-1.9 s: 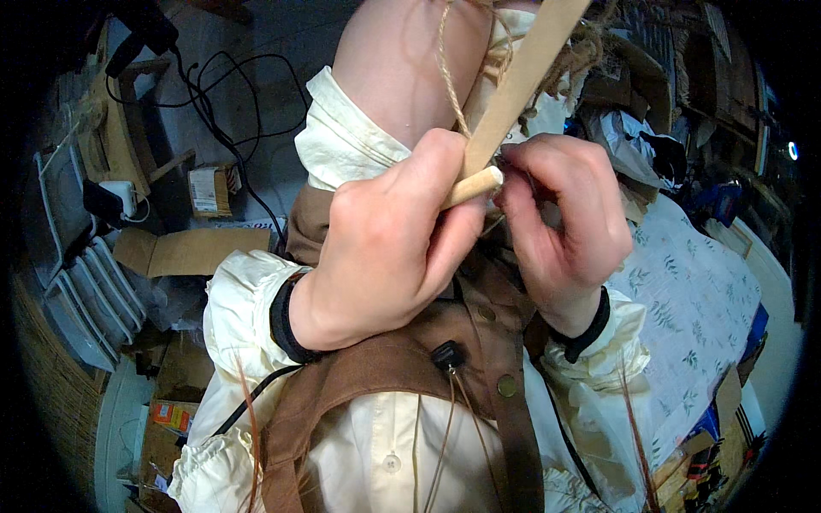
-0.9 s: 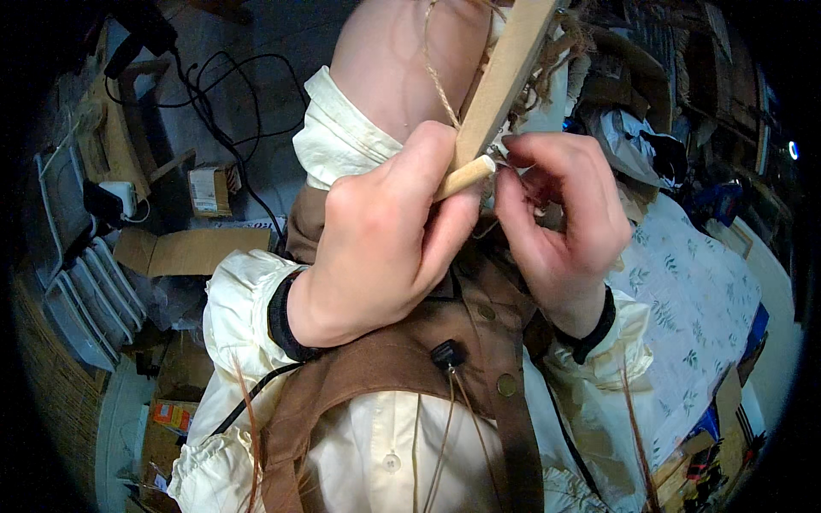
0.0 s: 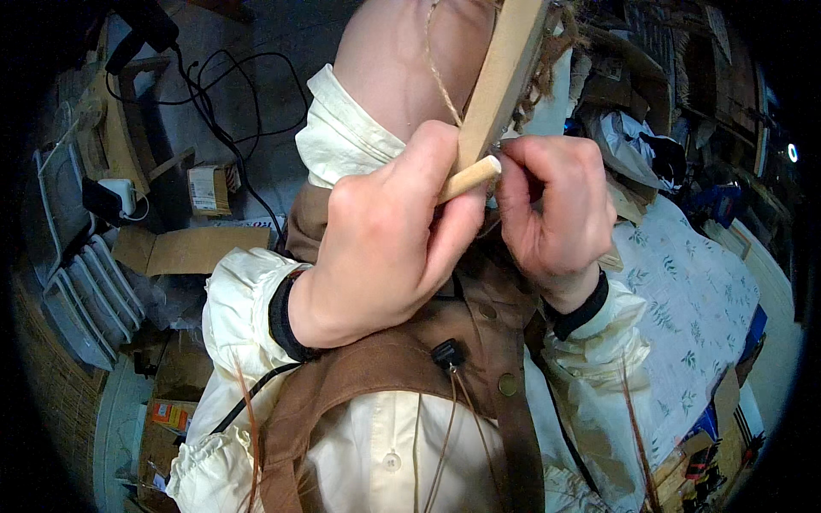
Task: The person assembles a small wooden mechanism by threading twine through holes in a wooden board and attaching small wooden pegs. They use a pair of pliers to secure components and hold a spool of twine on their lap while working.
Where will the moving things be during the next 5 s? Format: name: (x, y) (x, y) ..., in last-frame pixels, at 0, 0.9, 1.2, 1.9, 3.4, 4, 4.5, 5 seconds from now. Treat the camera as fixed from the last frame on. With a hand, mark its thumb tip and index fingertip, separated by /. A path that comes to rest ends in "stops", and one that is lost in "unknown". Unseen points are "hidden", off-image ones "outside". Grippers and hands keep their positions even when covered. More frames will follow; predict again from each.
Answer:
wooden board with twine and hanging pegs: (508, 71) (526, 76) (512, 71) (544, 74) (491, 64) (500, 68) (511, 68) (508, 70)
short wooden dowel: (470, 178) (471, 181) (462, 179) (473, 177) (448, 164) (453, 166) (465, 169) (461, 170)
right hand: (504, 152)/(514, 143) (503, 161)/(493, 170) (508, 173)/(515, 146) (503, 148)/(491, 157) (497, 157)/(513, 129) (502, 171)/(511, 140) (508, 161)/(518, 150) (512, 163)/(522, 157)

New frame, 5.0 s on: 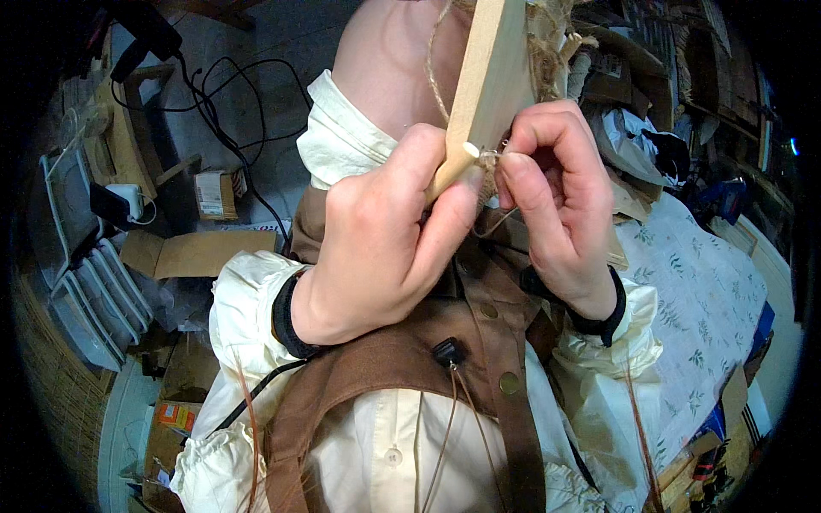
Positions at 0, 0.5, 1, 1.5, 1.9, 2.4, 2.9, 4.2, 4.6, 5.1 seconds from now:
wooden board with twine and hanging pegs: (495, 67) (493, 67) (494, 70) (540, 75) (493, 64) (536, 67) (533, 70) (545, 73) (573, 69) (527, 48)
short wooden dowel: (453, 168) (456, 164) (452, 166) (471, 172) (451, 158) (471, 175) (468, 182) (471, 187) (480, 190) (454, 179)
left hand: (474, 179)/(457, 165) (473, 177)/(456, 163) (472, 179)/(452, 172) (469, 186)/(459, 170) (465, 174)/(447, 160) (468, 190)/(462, 163) (467, 193)/(459, 167) (470, 198)/(465, 168) (465, 199)/(465, 166) (457, 191)/(451, 162)
right hand: (504, 160)/(515, 153) (505, 169)/(504, 132) (514, 184)/(511, 146) (495, 160)/(498, 161) (502, 164)/(507, 141) (493, 161)/(503, 151) (500, 181)/(515, 147) (515, 184)/(520, 158) (506, 159)/(487, 168) (496, 168)/(502, 156)

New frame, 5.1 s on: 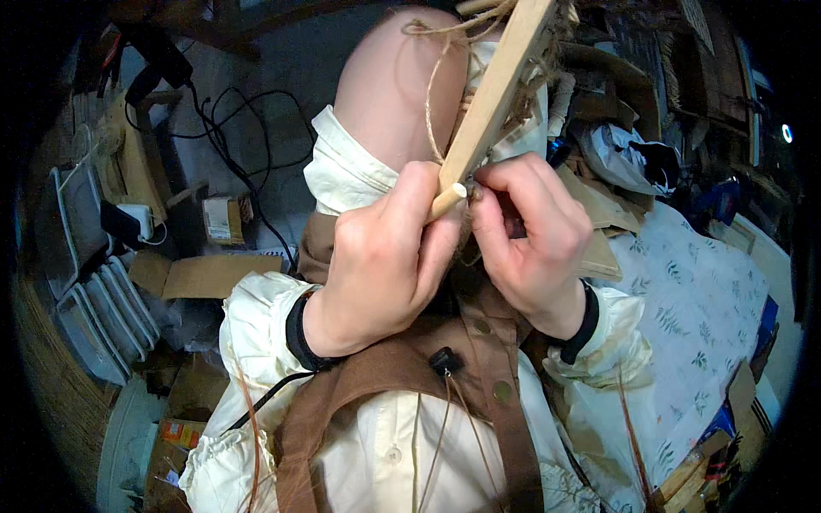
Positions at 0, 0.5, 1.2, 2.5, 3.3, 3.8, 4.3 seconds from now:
wooden board with twine and hanging pegs: (503, 80) (605, 114) hidden hidden hidden hidden outside
short wooden dowel: (445, 201) (446, 194) hidden hidden hidden hidden (429, 371)
left hand: (448, 212)/(441, 186) (428, 195)/(444, 152) unknown
right hand: (482, 190)/(486, 179) (476, 201)/(477, 164) unknown

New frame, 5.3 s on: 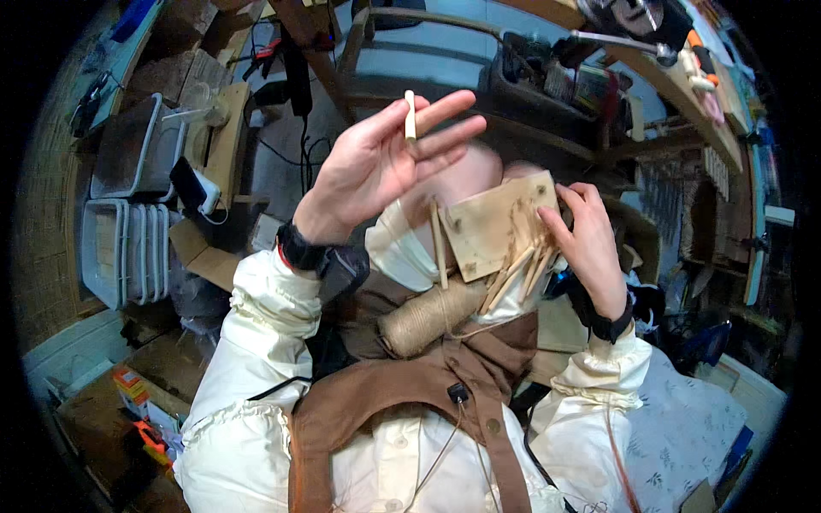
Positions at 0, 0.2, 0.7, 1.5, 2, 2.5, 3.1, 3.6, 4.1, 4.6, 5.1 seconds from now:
short wooden dowel: (410, 118) (418, 135) (337, 146) (302, 145) (307, 147) (356, 153) (424, 193) (450, 204) (458, 206) (477, 202) (473, 223)
left hand: (399, 98)/(433, 99) (408, 118)/(427, 121) (305, 152)/(303, 145) (279, 164)/(311, 119) (285, 169)/(319, 129) (350, 169)/(363, 138) (408, 219)/(416, 178) (425, 218)/(433, 189) (429, 208)/(438, 174) (451, 210)/(468, 178) (444, 222)/(453, 197)
right hand: (549, 210)/(562, 184) (593, 161)/(599, 135) outside outside outside outside (440, 189)/(431, 173) (479, 208)/(481, 190) (479, 213)/(498, 207) (498, 206)/(514, 202) (487, 231)/(499, 225)

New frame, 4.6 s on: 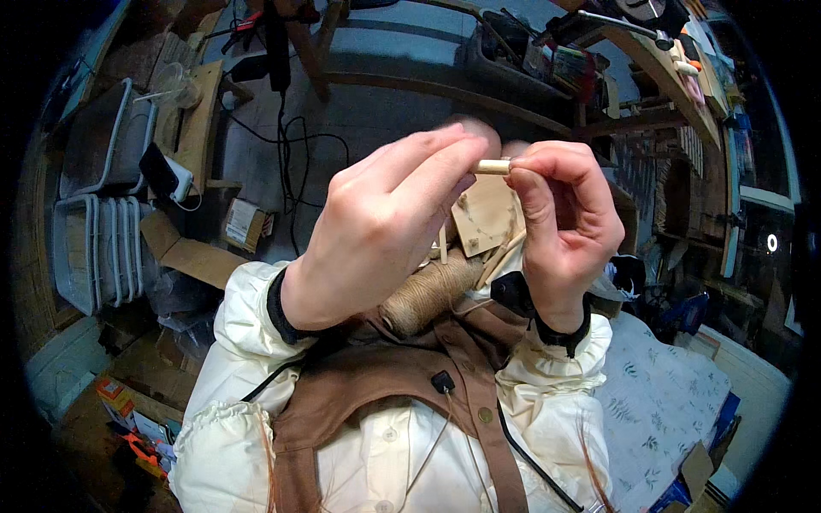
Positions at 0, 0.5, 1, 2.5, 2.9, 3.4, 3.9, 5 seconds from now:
short wooden dowel: (489, 167) (487, 188) (496, 189) (499, 191) (501, 195) (502, 208) (501, 206) (499, 222)
left hand: (461, 175)/(482, 142) (454, 187)/(468, 160) (460, 196)/(473, 168) (466, 199)/(489, 172) (459, 202)/(481, 177) (460, 211)/(484, 185) (465, 211)/(488, 181) (450, 216)/(486, 196)
right hand: (509, 171)/(525, 168) (501, 195)/(511, 190) (512, 196)/(526, 192) (522, 193)/(529, 190) (528, 206)/(538, 193) (525, 225)/(531, 208) (526, 225)/(533, 214) (522, 234)/(526, 230)

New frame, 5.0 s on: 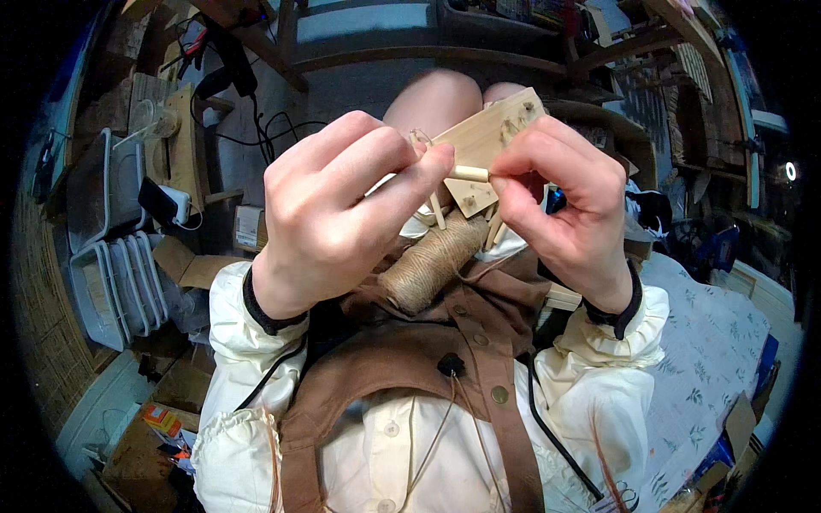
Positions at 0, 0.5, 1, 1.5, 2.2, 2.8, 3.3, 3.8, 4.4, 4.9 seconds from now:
short wooden dowel: (467, 173) (477, 160) (474, 175) (471, 171) hidden hidden outside outside outside hidden
short wooden dowel: hidden hidden hidden hidden hidden outside (182, 11) (221, 35) (234, 83) (286, 74)
left hand: (418, 177)/(447, 146) (439, 176)/(455, 140) (427, 177)/(452, 150) (422, 179)/(446, 145) outside outside (203, 44)/(201, 25) (251, 64)/(250, 36) (275, 83)/(288, 51) (322, 104)/(325, 79)
right hand: (505, 182)/(507, 176) (512, 172)/(519, 164) (510, 185)/(513, 179) (517, 176)/(513, 167) unknown

